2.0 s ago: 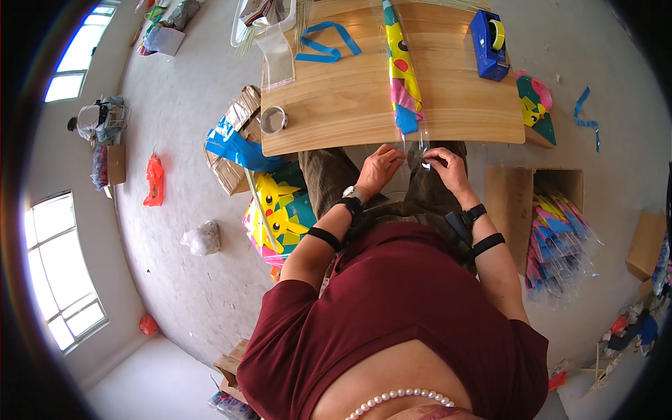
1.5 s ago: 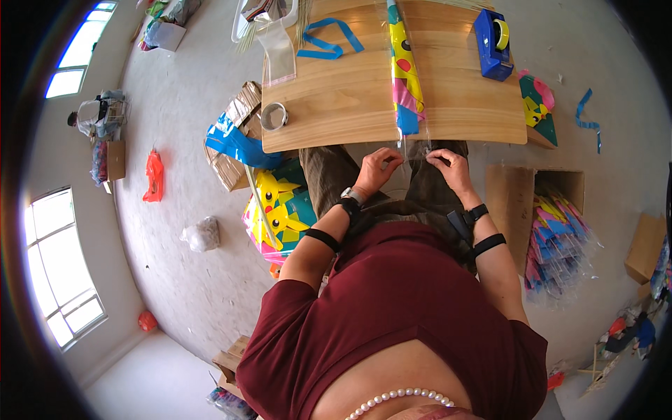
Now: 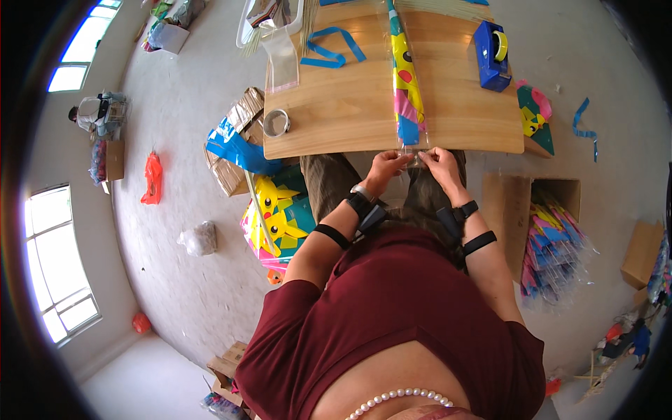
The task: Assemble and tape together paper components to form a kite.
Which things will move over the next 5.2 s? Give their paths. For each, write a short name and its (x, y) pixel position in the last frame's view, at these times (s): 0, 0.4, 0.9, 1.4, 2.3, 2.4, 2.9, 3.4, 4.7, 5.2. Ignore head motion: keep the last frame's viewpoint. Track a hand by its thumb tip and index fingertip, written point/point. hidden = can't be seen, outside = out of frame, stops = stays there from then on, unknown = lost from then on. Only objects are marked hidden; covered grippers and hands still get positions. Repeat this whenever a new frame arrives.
rolled kite in clear plastic sleeve: (404, 79) (411, 87) (463, 98) (589, 212) hidden hidden hidden hidden hidden hidden
left hand: (409, 155)/(407, 161) (409, 155)/(414, 168) (471, 141)/(477, 140) (477, 182)/(481, 177) (434, 165)/(439, 164) (430, 161)/(435, 160) (346, 154)/(351, 150) (311, 171)/(310, 176) (310, 261)/(318, 265) (302, 270)/(306, 272)
right hand: (419, 153)/(423, 158) (437, 165)/(439, 173) (461, 209)/(460, 194) (614, 299)/(613, 290) (574, 247)/(575, 249) (561, 225)/(565, 225) (437, 166)/(437, 158) (384, 128)/(384, 125) (395, 121)/(399, 116) (394, 121)/(397, 116)

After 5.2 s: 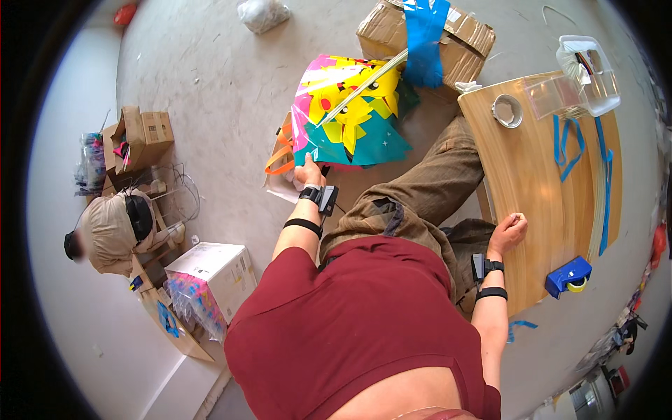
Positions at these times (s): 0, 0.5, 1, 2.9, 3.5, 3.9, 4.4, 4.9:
green and pink Pikachu kite sheet: (346, 118) (346, 116) (339, 118) (612, 159) (568, 180) (534, 205) (523, 202) (539, 212)
left hand: (308, 153)/(307, 157) (306, 152)/(304, 158) (294, 154)/(292, 159) (626, 188)/(635, 149) (532, 182)/(534, 172) (468, 166)/(471, 162) (458, 213)/(461, 207) (477, 214)/(477, 211)
right hand: (514, 214)/(517, 215) (512, 212)/(514, 214) (511, 211)/(513, 212) (515, 218)/(510, 200) (539, 244)/(541, 236) (534, 257)/(550, 258) (531, 253)/(545, 253) (474, 242)/(492, 235)

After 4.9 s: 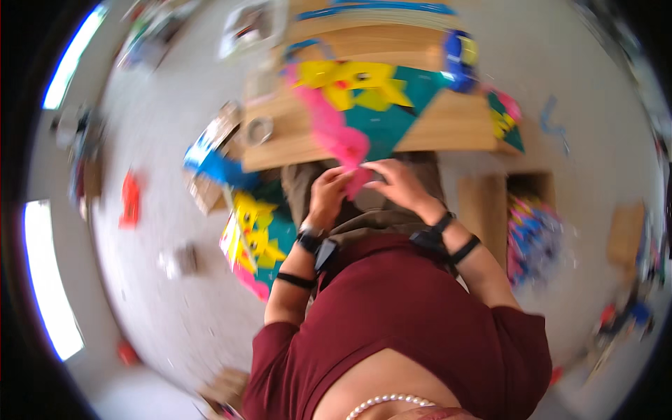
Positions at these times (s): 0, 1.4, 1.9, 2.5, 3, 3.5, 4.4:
green and pink Pikachu kite sheet: (359, 105) (377, 123) (371, 124) (357, 113) (360, 105) stops
left hand: (350, 173)/(351, 170) (362, 203)/(363, 199) (365, 237)/(368, 228) (387, 205)/(381, 206) (377, 120)/(370, 129) (374, 125)/(374, 114) (374, 123)/(375, 112)
right hand: (368, 185)/(365, 165) (407, 27)/(407, 31) (385, 8)/(388, 4) (366, 14)/outside (396, 131)/(397, 118) (394, 139)/(392, 128) (404, 125)/(405, 112)

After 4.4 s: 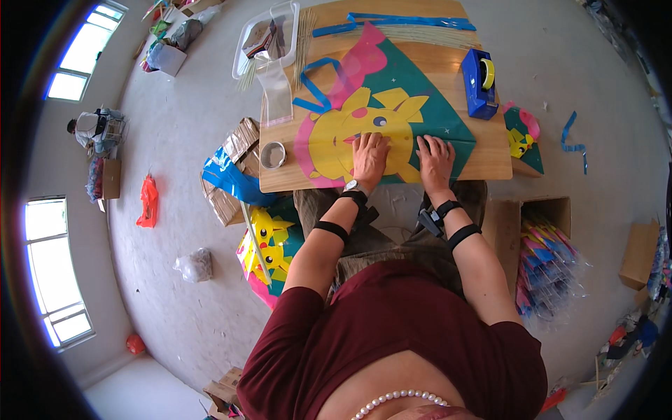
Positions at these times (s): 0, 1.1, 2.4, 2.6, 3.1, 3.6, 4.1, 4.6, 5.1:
left hand: (388, 150)/(389, 139) (379, 161)/(393, 139) (321, 161)/(305, 143) (322, 162)/(304, 145) (321, 169)/(302, 155) (395, 136)/(397, 123) (398, 55)/(400, 52) (403, 49)/(405, 48) (403, 40)/(408, 37)
right hand: (419, 152)/(420, 139) (423, 155)/(413, 138) (454, 157)/(463, 137) (455, 155)/(465, 135) (456, 153)/(476, 133) (448, 147)/(452, 129) (451, 154)/(457, 132) unknown

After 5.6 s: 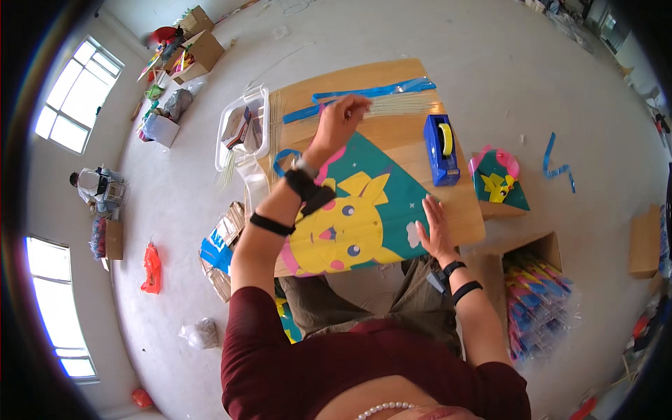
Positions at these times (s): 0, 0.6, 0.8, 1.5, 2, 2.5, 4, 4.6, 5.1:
thin bamboo stick: (370, 108) (376, 265) (374, 257) (376, 222) (374, 221) (374, 221) (364, 224) stops
left hand: (360, 109)/(366, 103) (365, 267)/(368, 263) (367, 260)/(367, 257) (373, 226)/(372, 224) (373, 224)/(372, 222) (372, 224)/(371, 222) (333, 255)/(331, 242) (329, 251)/(319, 233) (329, 251)/(318, 233)
right hand: (418, 222)/(425, 199) (452, 232)/(439, 229) (449, 226)/(436, 222) (441, 216)/(445, 209) (439, 221)/(438, 205) (438, 222)/(437, 206) (443, 219)/(440, 204) stops

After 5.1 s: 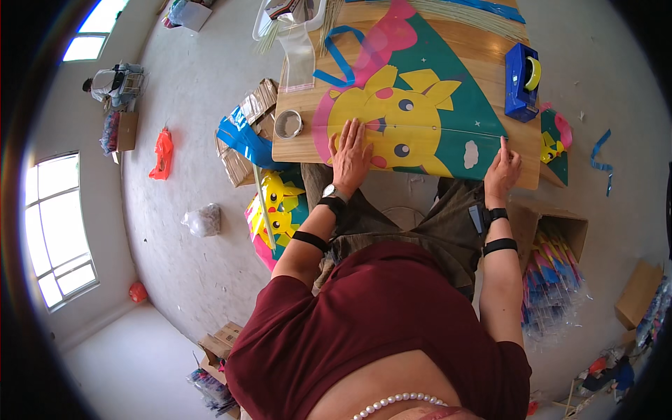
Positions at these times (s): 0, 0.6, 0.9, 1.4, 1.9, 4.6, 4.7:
thin bamboo stick: (415, 126) (417, 127) (417, 126) (421, 127) (432, 128) (415, 128) (415, 128)
left hand: (370, 147)/(362, 125) (355, 145)/(339, 127) (357, 146)/(342, 126) (374, 146)/(366, 123) (448, 158)/(458, 139) (345, 137)/(340, 122) (345, 137)/(340, 122)
right hand: (500, 152)/(502, 136) (503, 150)/(512, 138) (503, 150)/(512, 138) (505, 153)/(515, 141) stops

